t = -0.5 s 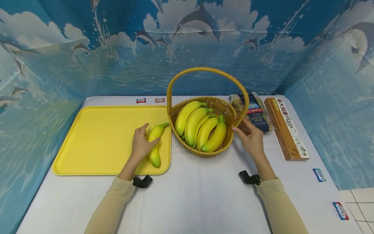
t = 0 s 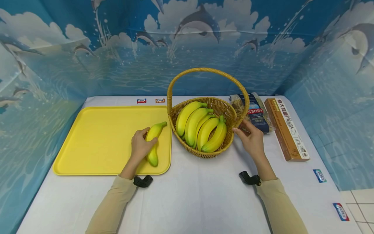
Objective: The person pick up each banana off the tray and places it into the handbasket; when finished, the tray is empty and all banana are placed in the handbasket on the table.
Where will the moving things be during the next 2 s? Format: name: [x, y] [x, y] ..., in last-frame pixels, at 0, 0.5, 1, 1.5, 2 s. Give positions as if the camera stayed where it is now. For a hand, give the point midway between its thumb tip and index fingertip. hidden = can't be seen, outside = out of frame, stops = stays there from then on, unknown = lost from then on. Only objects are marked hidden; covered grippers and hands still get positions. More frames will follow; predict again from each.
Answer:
yellow banana: [152, 140] [151, 134] [190, 121] [204, 122] [205, 126]
left hand: [158, 133] [161, 125] [201, 111] [214, 112] [217, 118]

